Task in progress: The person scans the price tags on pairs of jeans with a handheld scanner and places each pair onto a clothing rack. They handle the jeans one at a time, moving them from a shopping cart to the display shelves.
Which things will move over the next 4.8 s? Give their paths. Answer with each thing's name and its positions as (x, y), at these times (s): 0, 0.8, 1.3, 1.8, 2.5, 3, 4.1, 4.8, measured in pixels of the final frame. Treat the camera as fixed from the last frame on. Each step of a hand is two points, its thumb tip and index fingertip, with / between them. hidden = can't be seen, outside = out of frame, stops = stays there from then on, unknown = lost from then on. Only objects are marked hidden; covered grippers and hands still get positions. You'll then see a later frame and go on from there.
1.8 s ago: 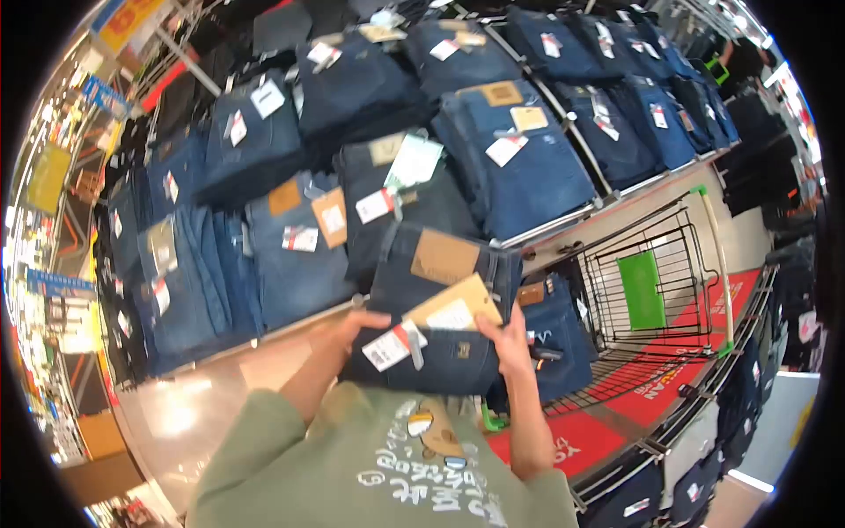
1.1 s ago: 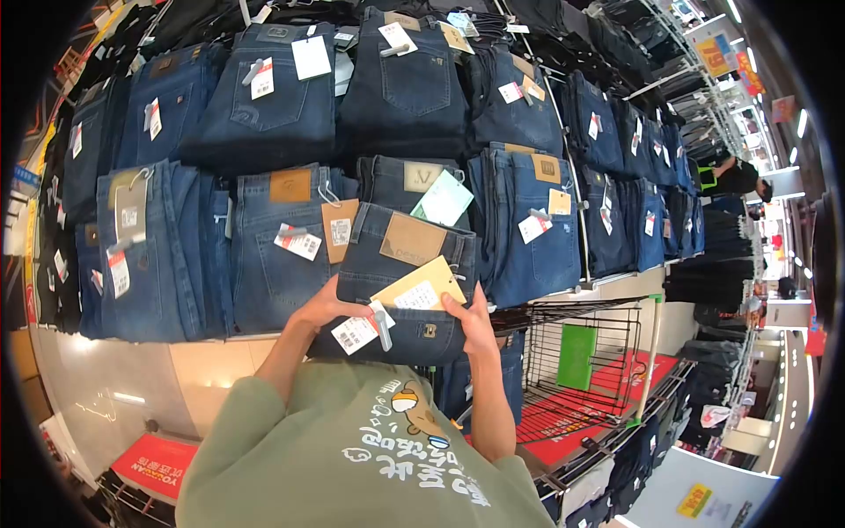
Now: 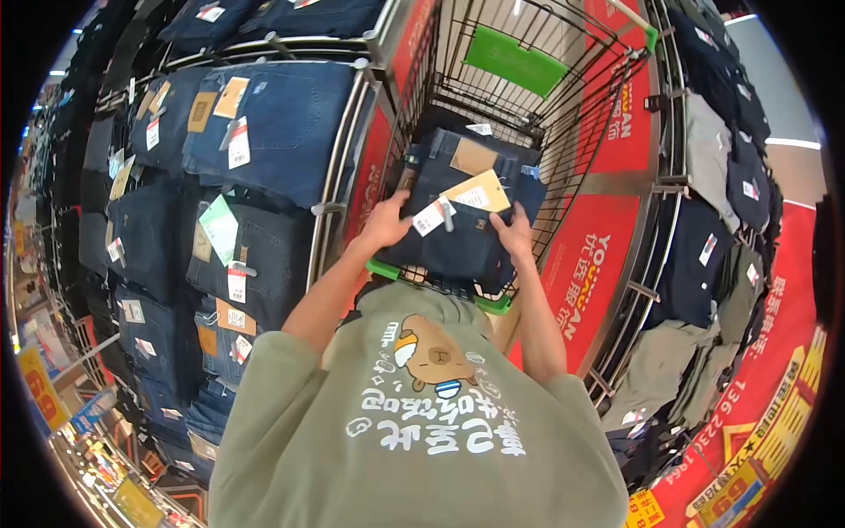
dark folded jeans with tan patch and large tan tag: (459, 207) (482, 146) (482, 146) (507, 66) (505, 55) (372, 21) (220, 136) (209, 141)
wire shopping cart with green trim: (495, 139) (509, 84) (530, 43) (531, 32) (534, 8) stops
left hand: (410, 219)/(405, 198) (406, 167)/(396, 155) (426, 105)/(419, 90) (459, 92)/(459, 78) (462, 75)/(460, 75) (284, 66)/(302, 29) (206, 161)/(199, 161) (193, 170)/(193, 168)
right hand: (494, 217)/(514, 204) (553, 204)/(559, 200) (564, 138)/(576, 136) (549, 66)/(552, 82) (520, 38)/(534, 38) outside (215, 103)/(222, 80) (210, 108)/(205, 103)

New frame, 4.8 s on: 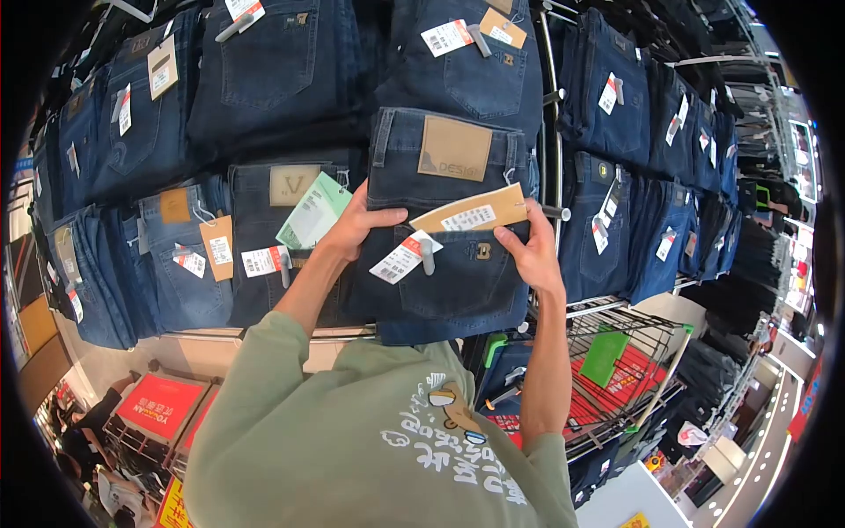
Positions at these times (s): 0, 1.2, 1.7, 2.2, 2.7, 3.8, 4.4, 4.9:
dark folded jeans with tan patch and large tan tag: (446, 218) (475, 57) (460, 32) stops
black and orange handheld barcode scanner: hidden hidden (486, 362) (475, 341) (479, 353) (487, 359) stops
wire shopping cart with green trim: (588, 370) (588, 370) (588, 370) (588, 370) (588, 370) (589, 378) (571, 376) (553, 385)
left hand: (405, 218)/(403, 181) (430, 36)/(408, 23) (515, 390)/(515, 384) (512, 366)/(499, 361) (521, 371)/(505, 361) (498, 369)/(500, 361) (488, 357)/(495, 357) (466, 376)/(479, 374)
right hand: (496, 230)/(503, 210) (561, 136)/(587, 111) (510, 406)/(514, 406) (510, 393)/(525, 393) (516, 392)/(525, 395) (514, 394)/(532, 395) (475, 410)/(482, 407) (455, 423)/(465, 418)

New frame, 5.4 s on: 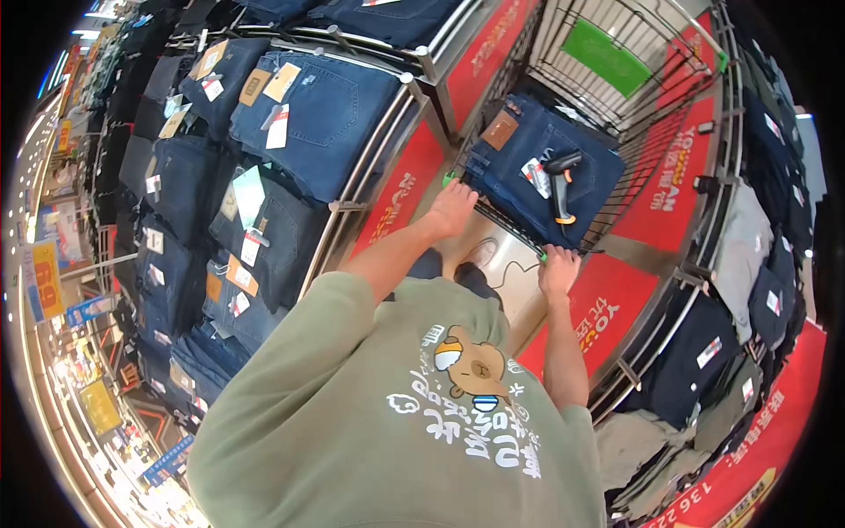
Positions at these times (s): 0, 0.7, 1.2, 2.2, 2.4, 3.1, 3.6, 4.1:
black and orange handheld barcode scanner: (560, 181) (560, 181) (560, 181) (560, 181) (560, 181) (560, 181) (560, 181) (433, 363)
wire shopping cart with green trim: (574, 119) (539, 173) (500, 220) (474, 273) (471, 281) (457, 306) (457, 312) (477, 277)
left hand: (458, 216)/(466, 199) (407, 287)/(419, 266) (376, 331)/(381, 315) (346, 367)/(351, 355) (347, 375)/(354, 365) (341, 401)/(345, 398) (358, 401)/(362, 389) (378, 365)/(384, 362)
right hand: (544, 261)/(545, 249) (485, 323)/(489, 315) (450, 363)/(449, 357) (426, 400)/(424, 393) (426, 410)/(424, 401) (414, 428)/(413, 420) (400, 426)/(406, 415) (400, 393)/(421, 383)

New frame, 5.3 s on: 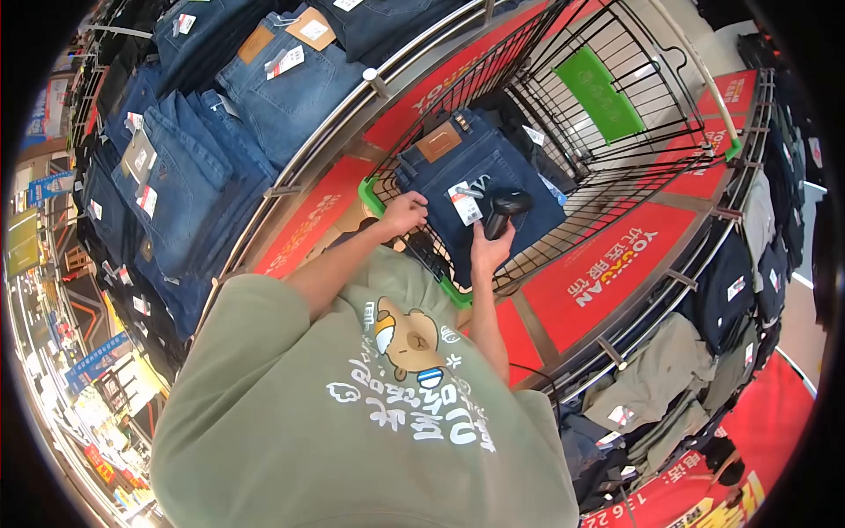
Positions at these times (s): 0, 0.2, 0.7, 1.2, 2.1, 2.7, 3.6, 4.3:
wire shopping cart with green trim: (548, 152) (548, 152) (549, 139) (552, 143) (549, 144) (530, 167) (490, 186) (548, 136)
left hand: (425, 212)/(425, 204) (429, 213)/(422, 194) (426, 231)/(431, 218) (396, 235)/(403, 229) (376, 219)/(389, 203) (354, 251)/(363, 243) (335, 264)/(340, 254) (415, 190)/(422, 181)
right hand: (477, 221)/(507, 219) (476, 217)/(508, 212) (496, 214)/(533, 207) (488, 245)/(509, 229) (431, 287)/(446, 276) (421, 311)/(430, 306) (393, 325)/(394, 321) (478, 261)/(484, 255)

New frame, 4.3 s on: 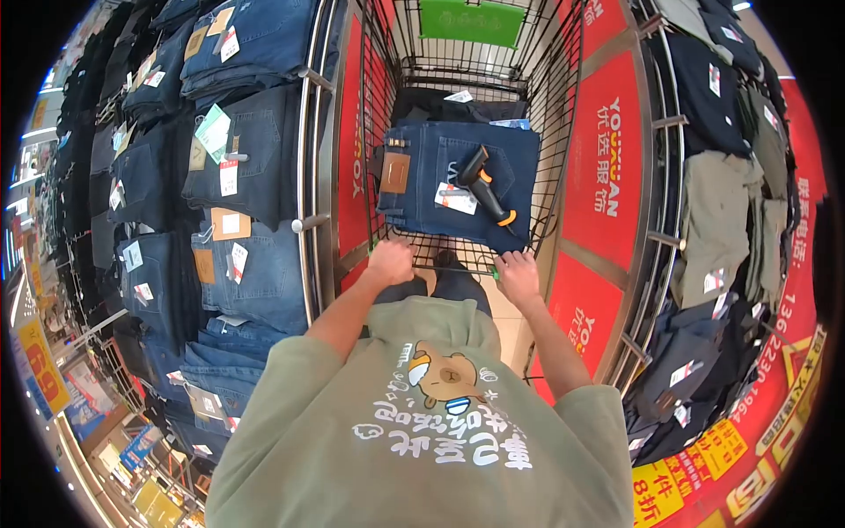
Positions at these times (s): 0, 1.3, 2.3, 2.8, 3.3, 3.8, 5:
black and orange handheld barcode scanner: (482, 182) (482, 182) (482, 182) (482, 182) (482, 182) (482, 182) outside
wire shopping cart with green trim: (465, 119) outside hidden hidden hidden hidden hidden
left hand: (409, 267)/(407, 254) (426, 34)/(428, 21) outside outside outside outside outside
right hand: (500, 275)/(500, 267) (533, 46)/(532, 27) outside outside outside outside outside

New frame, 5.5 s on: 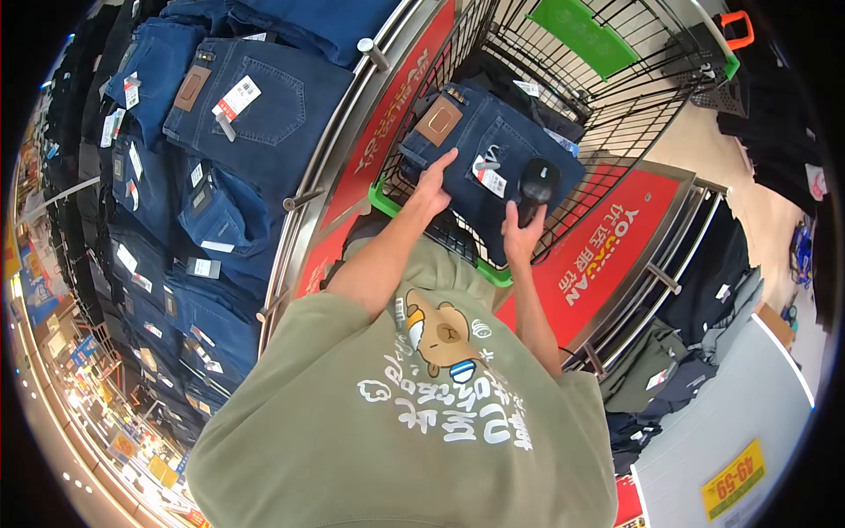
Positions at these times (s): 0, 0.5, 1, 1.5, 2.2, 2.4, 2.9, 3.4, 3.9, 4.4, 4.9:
blue folded jeans with brown patch and white pocket logo: (491, 158) (493, 165) (488, 164) (490, 160) (468, 141) (436, 140) (377, 156) (267, 193) (201, 196) (210, 124) (177, 148)
black and orange handheld barcode scanner: (535, 189) (488, 158) (531, 212) (529, 218) (522, 192) (506, 207) (474, 206) (474, 206) (474, 206) (474, 206) hidden
left hand: (454, 149)/(464, 151) (448, 152)/(460, 148) (432, 141)/(445, 144) (455, 134)/(473, 128) (431, 86)/(460, 96) (379, 114)/(406, 114) (311, 145)/(350, 126) (243, 236)/(247, 193) (213, 242)/(228, 208) (205, 152)/(205, 146) (198, 246)/(198, 247)
right hand: (509, 204)/(527, 197) (478, 183)/(483, 170) (523, 235)/(527, 224) (522, 244)/(527, 231) (499, 205)/(526, 192) (504, 180)/(528, 166) (462, 125)/(455, 103) (353, 140)/(344, 113) (216, 135)/(227, 108) (211, 69)/(225, 47) (188, 152)/(182, 148)

